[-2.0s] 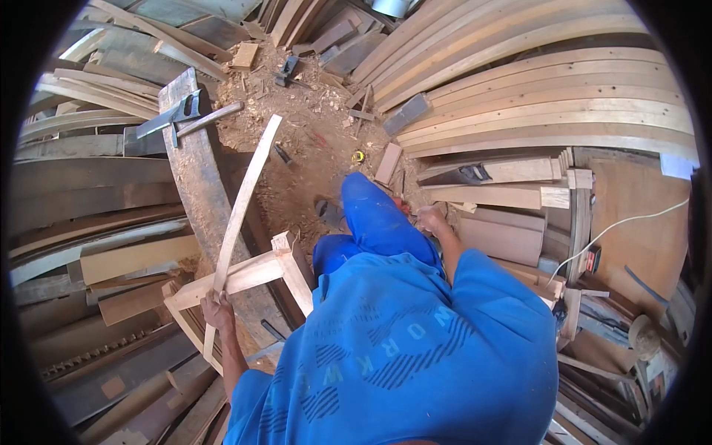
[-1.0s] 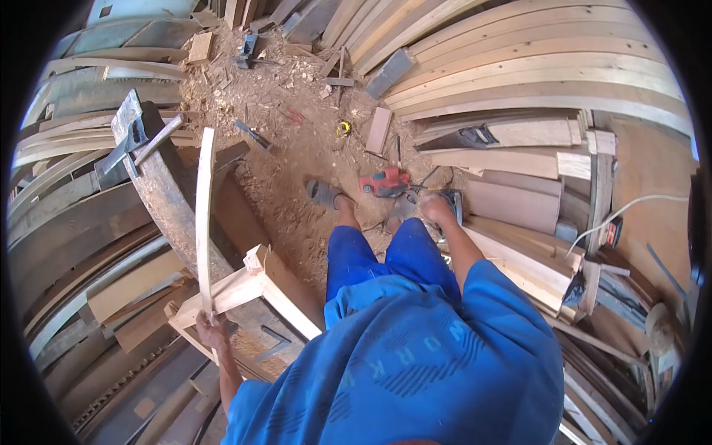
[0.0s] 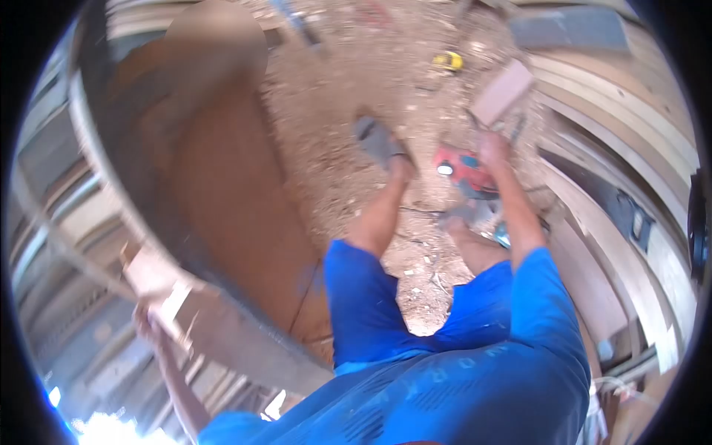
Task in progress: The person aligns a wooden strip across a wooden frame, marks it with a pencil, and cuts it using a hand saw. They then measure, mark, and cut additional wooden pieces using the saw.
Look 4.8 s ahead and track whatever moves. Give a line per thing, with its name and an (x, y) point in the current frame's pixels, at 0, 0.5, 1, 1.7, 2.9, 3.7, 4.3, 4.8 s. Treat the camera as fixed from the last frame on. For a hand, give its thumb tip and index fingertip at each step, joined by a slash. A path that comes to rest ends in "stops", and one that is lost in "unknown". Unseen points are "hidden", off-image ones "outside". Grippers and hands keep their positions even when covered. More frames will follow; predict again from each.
long pale wooden strip: (72, 256) (148, 249) (139, 304) (142, 311) (146, 298) stops
dark pencil: (475, 121) (433, 182) (54, 272) (126, 218) (160, 223) (165, 238) (131, 163) (120, 134)
left hand: (147, 310)/(139, 301) (157, 307)/(143, 304) (152, 315)/(141, 308) (148, 311)/(138, 310) (159, 302)/(147, 299) (159, 303)/(147, 299) (161, 301)/(151, 299) (156, 305)/(146, 303)
right hand: (479, 140)/(479, 142) (411, 257)/(408, 237) (62, 319)/(65, 316) (116, 242)/(123, 243) (136, 256)/(149, 257) (137, 264)/(145, 265) (101, 203)/(104, 200) (126, 286)/(141, 283)

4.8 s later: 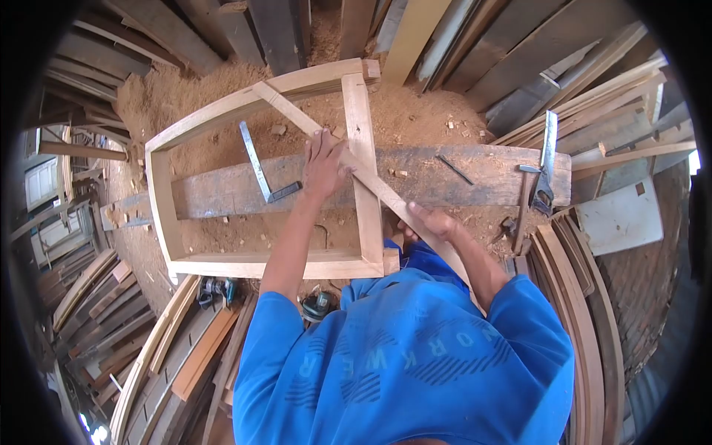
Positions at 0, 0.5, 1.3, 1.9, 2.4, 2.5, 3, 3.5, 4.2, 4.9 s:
long pale wooden strip: (373, 181) (385, 183) (423, 159) (442, 160) (443, 169) (442, 168) (422, 166) (410, 154) (409, 138) (409, 133)
hand saw with black handle: (547, 165) (547, 165) (547, 165) (545, 160) (545, 159) (542, 156) (513, 137) (464, 159) (444, 158) (437, 162)
left hand: (350, 165)/(345, 136) (336, 176)/(339, 154) (410, 190)/(393, 171) (440, 184)/(429, 168) (446, 191)/(433, 177) (443, 189)/(431, 177) (427, 184)/(412, 177) (416, 173)/(401, 171) (408, 156)/(400, 150) (407, 158)/(401, 148)
right hand: (407, 208)/(404, 221) (438, 214)/(444, 195) (466, 177)/(470, 167) (544, 191)/(555, 196) (534, 199)/(538, 194) (537, 200)/(542, 196) (531, 192)/(534, 189) (494, 201)/(492, 179) (476, 190)/(470, 173) (469, 188)/(463, 175)

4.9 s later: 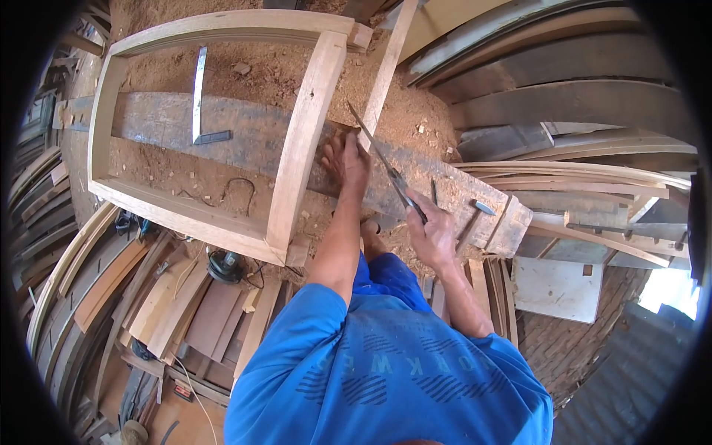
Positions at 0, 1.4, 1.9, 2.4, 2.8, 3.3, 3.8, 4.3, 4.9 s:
long pale wooden strip: (370, 120) (374, 109) (374, 109) (374, 109) (376, 106) (378, 106) (379, 101) (381, 100) (377, 106)
hand saw with black handle: (386, 164) (361, 123) (387, 152) (375, 134) (384, 148) (366, 119) (364, 118) (381, 143) (391, 165)
right hand: (411, 208)/(410, 190) (380, 149)/(377, 138) (410, 182)/(408, 167) (399, 170)/(398, 159) (411, 190)/(408, 177) (386, 150)/(385, 140) (383, 143)/(382, 132) (402, 182)/(402, 171) (411, 201)/(411, 188)

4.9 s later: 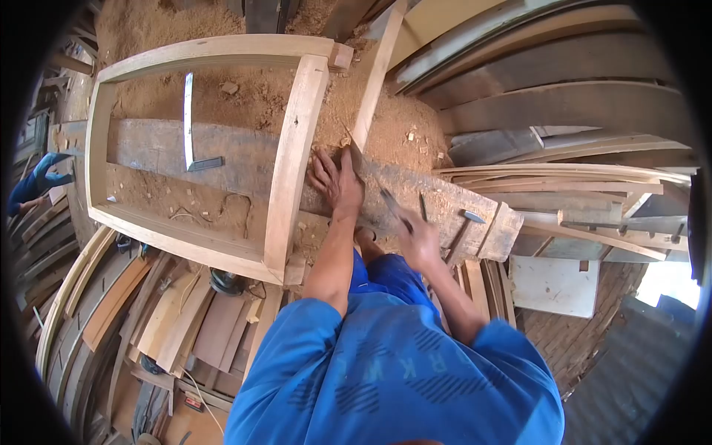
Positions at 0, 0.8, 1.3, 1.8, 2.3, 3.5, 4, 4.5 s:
long pale wooden strip: (363, 125) (355, 159) (335, 202) (354, 167) (336, 204) (202, 311) (254, 294) (266, 269)
short pale wooden strip piece: hidden (357, 77) (357, 77) (329, 34) (310, 54) hidden hidden outside
hand saw with black handle: (378, 185) (395, 179) (393, 195) stops
left hand: (349, 173)/(344, 146) (360, 166)/(343, 147) (363, 166)/(352, 149) (365, 164)/(353, 147) (367, 166)/(356, 150) (104, 282)/(94, 188) (107, 309)/(112, 180) (93, 245)/(106, 191)
right hand: (398, 221)/(397, 208) (389, 217)/(393, 217) (365, 106)/(369, 106) (353, 90)/(356, 88) (355, 71)/(354, 64) (347, 134)/(384, 72) (320, 309)/(323, 221) (349, 288)/(345, 224)

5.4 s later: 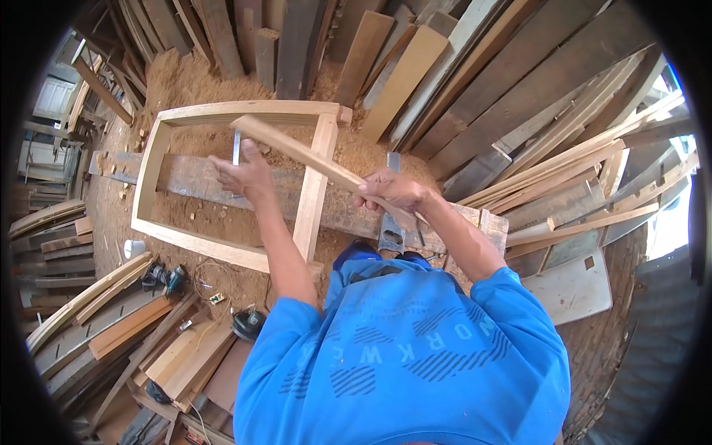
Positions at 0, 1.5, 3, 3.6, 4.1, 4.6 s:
long pale wooden strip: (328, 170) (361, 195) (394, 198) (406, 199) stops
hand saw with black handle: (392, 211) (391, 201) (468, 189) (480, 206) (479, 210) (479, 215)
left hand: (248, 138)/(215, 148) (348, 229)/(337, 217) (396, 206)/(396, 193) (404, 208)/(406, 194) (445, 209)/(447, 188) (442, 211)/(449, 200)
right hand: (359, 188)/(357, 201) (380, 255)/(378, 245) (486, 205)/(487, 196) (495, 224)/(495, 217) (496, 229)/(495, 223) (497, 234)/(496, 228)

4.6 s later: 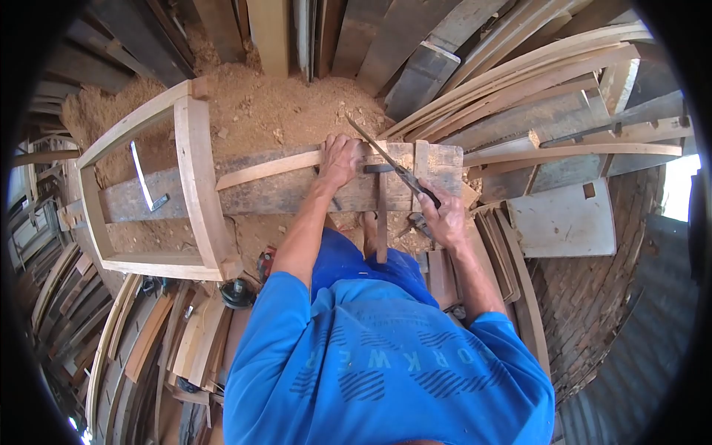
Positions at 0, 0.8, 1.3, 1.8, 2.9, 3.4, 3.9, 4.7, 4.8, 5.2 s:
hand saw with black handle: (395, 166) (398, 164) (390, 159) (371, 143) (378, 149) (394, 159) (402, 164) (393, 156) (407, 168) (406, 163)
right hand: (423, 196)/(424, 182) (428, 189)/(425, 177) (419, 184)/(417, 171) (401, 171)/(400, 164) (412, 174)/(410, 163) (430, 188)/(425, 173) (436, 192)/(432, 178) (428, 182)/(426, 169) (441, 195)/(439, 181) (438, 192)/(436, 179)

